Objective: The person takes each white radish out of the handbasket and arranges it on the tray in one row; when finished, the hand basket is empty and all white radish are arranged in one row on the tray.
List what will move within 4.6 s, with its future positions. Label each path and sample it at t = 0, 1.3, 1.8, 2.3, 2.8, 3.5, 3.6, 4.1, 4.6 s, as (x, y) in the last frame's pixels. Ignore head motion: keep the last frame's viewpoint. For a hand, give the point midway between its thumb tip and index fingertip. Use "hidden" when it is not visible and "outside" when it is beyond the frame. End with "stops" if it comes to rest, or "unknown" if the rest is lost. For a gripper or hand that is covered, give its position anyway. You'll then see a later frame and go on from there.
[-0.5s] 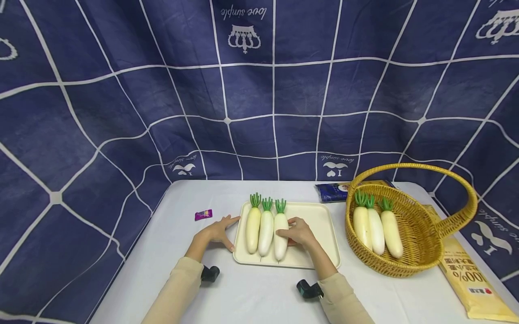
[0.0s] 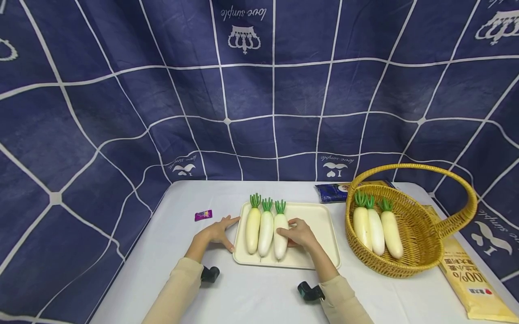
right hand: (281, 230) (340, 226) (381, 220) (398, 223) (400, 225) (393, 228) (393, 227) (395, 233) (397, 229)

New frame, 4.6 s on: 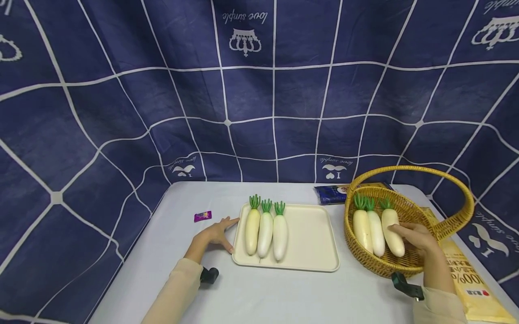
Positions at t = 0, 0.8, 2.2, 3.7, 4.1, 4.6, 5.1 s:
white radish with green top: (392, 231) (392, 233) (360, 242) (326, 241) (318, 235) (311, 232) (304, 234)
right hand: (396, 230) (396, 231) (366, 237) (328, 235) (321, 231) (312, 229) (305, 230)

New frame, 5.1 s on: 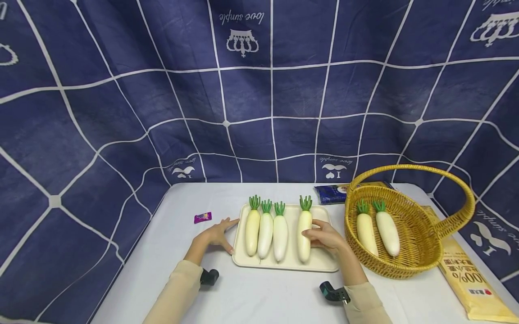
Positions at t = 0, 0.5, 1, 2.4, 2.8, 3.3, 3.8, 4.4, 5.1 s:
right hand: (305, 230) (300, 231) (299, 232) (296, 232) (297, 231) (299, 234) (297, 234) (302, 232) (336, 214)

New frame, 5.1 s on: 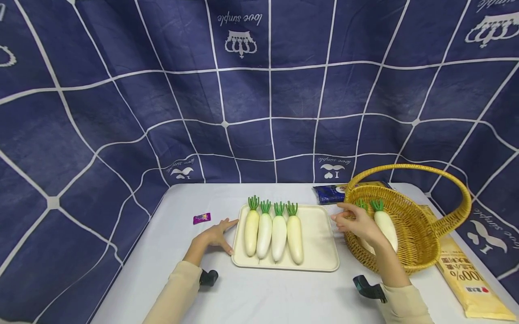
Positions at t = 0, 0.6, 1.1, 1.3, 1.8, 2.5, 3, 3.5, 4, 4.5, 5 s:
white radish with green top: (387, 230) (387, 230) (387, 230) (387, 230) (386, 232) (386, 232) (388, 229) (389, 227) (385, 230) (372, 231) (356, 230)
right hand: (334, 214) (367, 217) (384, 221) (391, 225) (388, 230) (391, 232) (393, 230) (397, 227) (392, 230) (377, 231) (362, 230)

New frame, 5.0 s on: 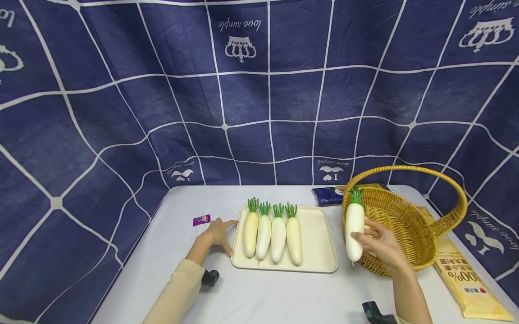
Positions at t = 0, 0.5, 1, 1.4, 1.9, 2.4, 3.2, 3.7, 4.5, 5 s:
white radish with green top: (354, 230) (347, 241) (324, 240) (313, 233) (311, 233) (309, 237) stops
right hand: (360, 231) (351, 240) (327, 238) (316, 232) (316, 231) (313, 236) (311, 238) (316, 232) (377, 218) (380, 223)

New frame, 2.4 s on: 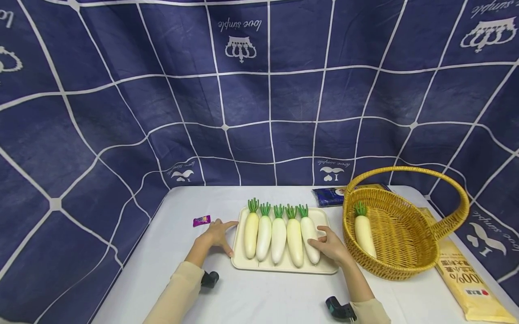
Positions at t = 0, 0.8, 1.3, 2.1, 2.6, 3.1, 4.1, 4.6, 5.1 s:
white radish with green top: (364, 236) (364, 236) (364, 236) (364, 236) (364, 236) (364, 236) (365, 235) (371, 227) (378, 216)
right hand: (313, 237) (312, 239) (316, 233) (378, 219) (381, 224) (373, 228) (367, 235) (376, 225) (384, 213)

